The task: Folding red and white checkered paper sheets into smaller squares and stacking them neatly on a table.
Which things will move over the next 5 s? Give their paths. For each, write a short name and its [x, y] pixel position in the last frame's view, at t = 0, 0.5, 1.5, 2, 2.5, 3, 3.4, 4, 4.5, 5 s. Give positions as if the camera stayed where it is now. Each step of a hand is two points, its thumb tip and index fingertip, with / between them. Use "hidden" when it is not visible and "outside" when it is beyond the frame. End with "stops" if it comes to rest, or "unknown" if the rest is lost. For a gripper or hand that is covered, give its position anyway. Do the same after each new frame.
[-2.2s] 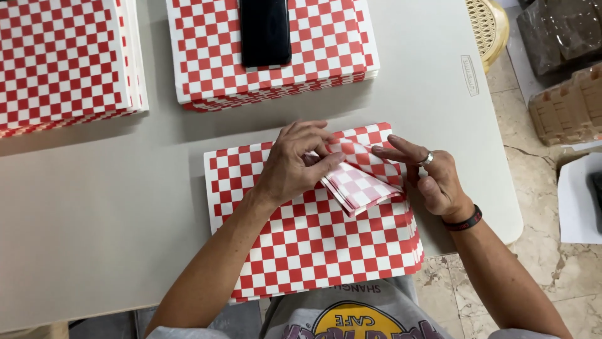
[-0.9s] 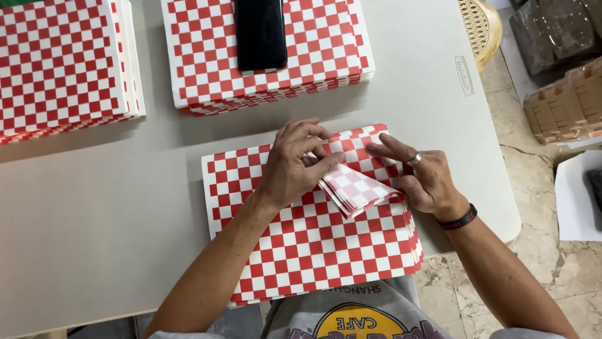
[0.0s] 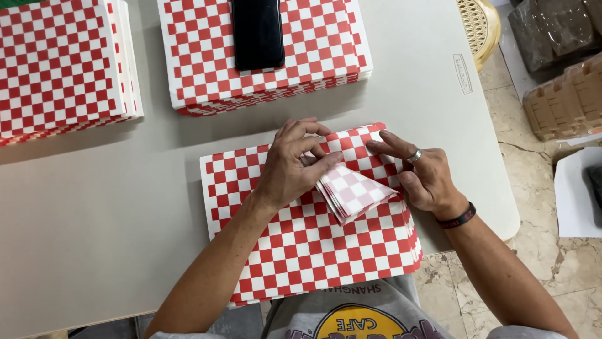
left hand: [341, 157]/[324, 162] [340, 157]/[325, 160] [333, 174]/[332, 178] [338, 165]/[336, 161] [345, 167]/[332, 177] [342, 164]/[333, 157] [342, 161]/[338, 159] [344, 162]/[343, 160] [345, 167]/[348, 164] [341, 161]/[349, 128]
right hand: [406, 175]/[384, 133] [380, 149]/[377, 153] [376, 149]/[376, 159] [373, 156]/[378, 166] [374, 151]/[375, 159] [373, 154]/[377, 164] [387, 151]/[381, 162] [379, 149]/[381, 160] [383, 144]/[381, 155] [369, 178]/[364, 159]

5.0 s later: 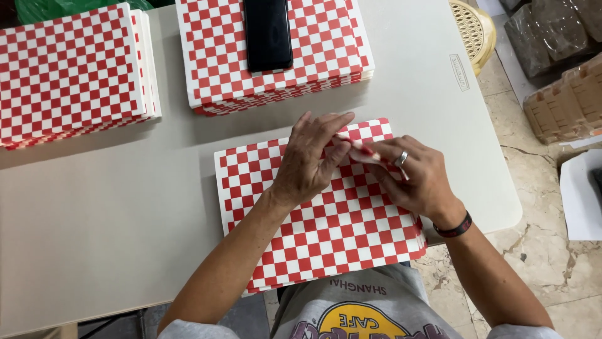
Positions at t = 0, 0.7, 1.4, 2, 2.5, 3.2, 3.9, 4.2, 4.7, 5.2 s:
left hand: [348, 147]/[354, 117] [343, 149]/[333, 156] [349, 150]/[333, 155] [350, 143]/[333, 155] [343, 137]/[333, 156] [348, 144]/[335, 138] [346, 148]/[337, 141] [348, 152]/[340, 145] [347, 151]/[344, 148] [345, 155]/[339, 151]
right hand: [374, 164]/[368, 146] [398, 159]/[371, 132] [405, 162]/[380, 125] [403, 157]/[383, 117] [414, 146]/[391, 116] [419, 148]/[398, 112] [421, 147]/[405, 108] [421, 147]/[404, 110] [419, 150]/[399, 115] [419, 173]/[394, 131]

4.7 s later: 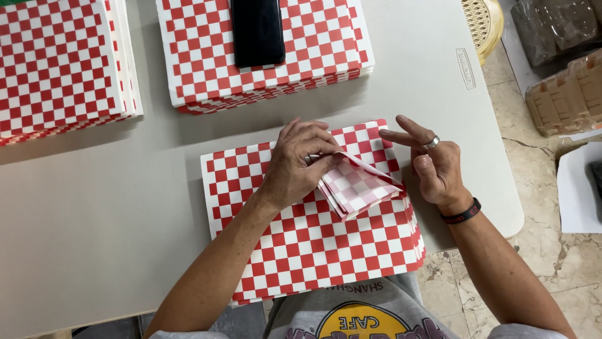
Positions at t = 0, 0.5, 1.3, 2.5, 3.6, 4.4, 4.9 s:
left hand: [344, 158]/[340, 154] [342, 161]/[335, 158] [339, 157]/[337, 153] [344, 164]/[348, 160] [322, 138]/[325, 163] [341, 158]/[325, 141] [343, 156]/[326, 155]
right hand: [422, 158]/[401, 118] [421, 186]/[394, 136] [382, 182]/[377, 174] [413, 149]/[370, 137] [418, 155]/[396, 122] [412, 154]/[391, 115] [409, 175]/[384, 128]

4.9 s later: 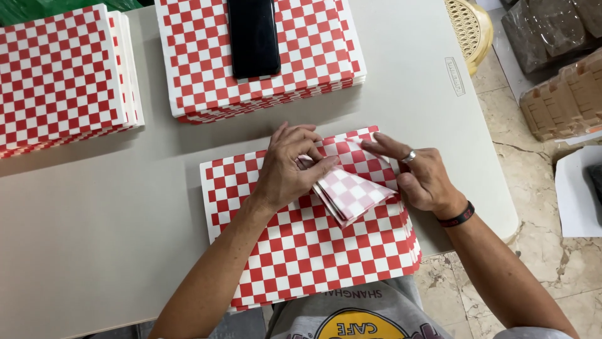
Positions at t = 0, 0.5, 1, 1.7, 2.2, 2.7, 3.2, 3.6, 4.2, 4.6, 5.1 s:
left hand: [337, 162]/[321, 162] [335, 157]/[318, 166] [335, 158]/[321, 160] [335, 157]/[338, 150] [335, 169]/[332, 163] [339, 167]/[336, 154] [337, 164]/[323, 170] [338, 166]/[323, 165] [341, 164]/[325, 168] [338, 164]/[323, 163] [335, 159]/[320, 170]
right hand: [402, 180]/[376, 135] [397, 171]/[375, 134] [409, 175]/[395, 122] [386, 165]/[395, 134] [383, 175]/[383, 152] [382, 181]/[376, 164] [408, 177]/[379, 144] [400, 187]/[373, 147] [390, 172]/[373, 132] [403, 181]/[380, 137] [405, 159]/[384, 124]

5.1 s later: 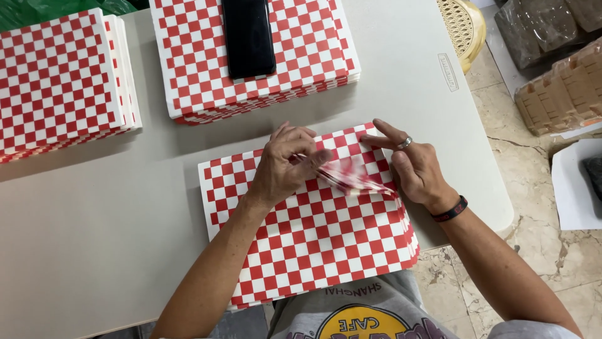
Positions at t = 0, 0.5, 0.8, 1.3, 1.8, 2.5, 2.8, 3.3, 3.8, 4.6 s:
bundle of red and white checkered sheets: [307, 217] [306, 218] [307, 219] [307, 218] [307, 220] [302, 224] [303, 224] [305, 228] [303, 227] [315, 235]
left hand: [331, 156]/[316, 167] [335, 160]/[321, 161] [335, 163]/[324, 128] [334, 159]/[334, 156] [334, 165]/[331, 161] [331, 165]/[326, 161] [333, 166]/[327, 160] [285, 138]/[320, 133] [317, 157]/[314, 164] [203, 258]/[211, 225]
right hand: [399, 153]/[378, 120] [391, 172]/[366, 134] [411, 162]/[400, 116] [375, 163]/[370, 148] [383, 184]/[369, 157] [371, 196]/[367, 186] [375, 189]/[367, 191] [343, 213]/[349, 216] [368, 182]/[381, 158] [405, 187]/[395, 178]

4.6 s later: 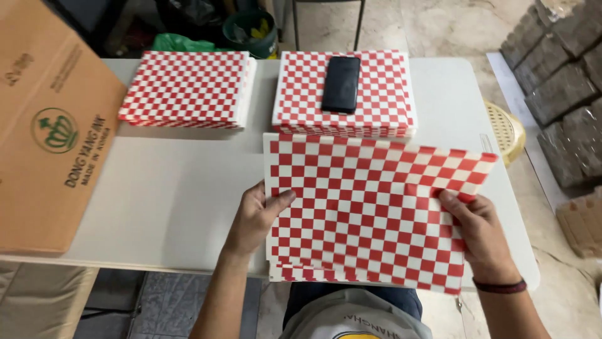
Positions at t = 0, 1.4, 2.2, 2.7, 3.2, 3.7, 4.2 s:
black smartphone: [341, 84] [341, 84] [346, 87] [276, 111] [223, 180] stops
bundle of red and white checkered sheets: [369, 211] [380, 172] [373, 208] [374, 208] [373, 209] [378, 208] [386, 201]
left hand: [293, 193]/[300, 179] [298, 176]/[297, 167] [363, 85]/[335, 54] [297, 107]/[267, 82] [239, 175]/[206, 155] [310, 205]/[292, 190] [309, 190]/[292, 165]
right hand: [444, 197]/[436, 193] [447, 176]/[435, 165] [422, 196]/[416, 206] [421, 196]/[419, 207] [420, 195]/[419, 205] [433, 197]/[455, 192] [459, 216]/[458, 206]

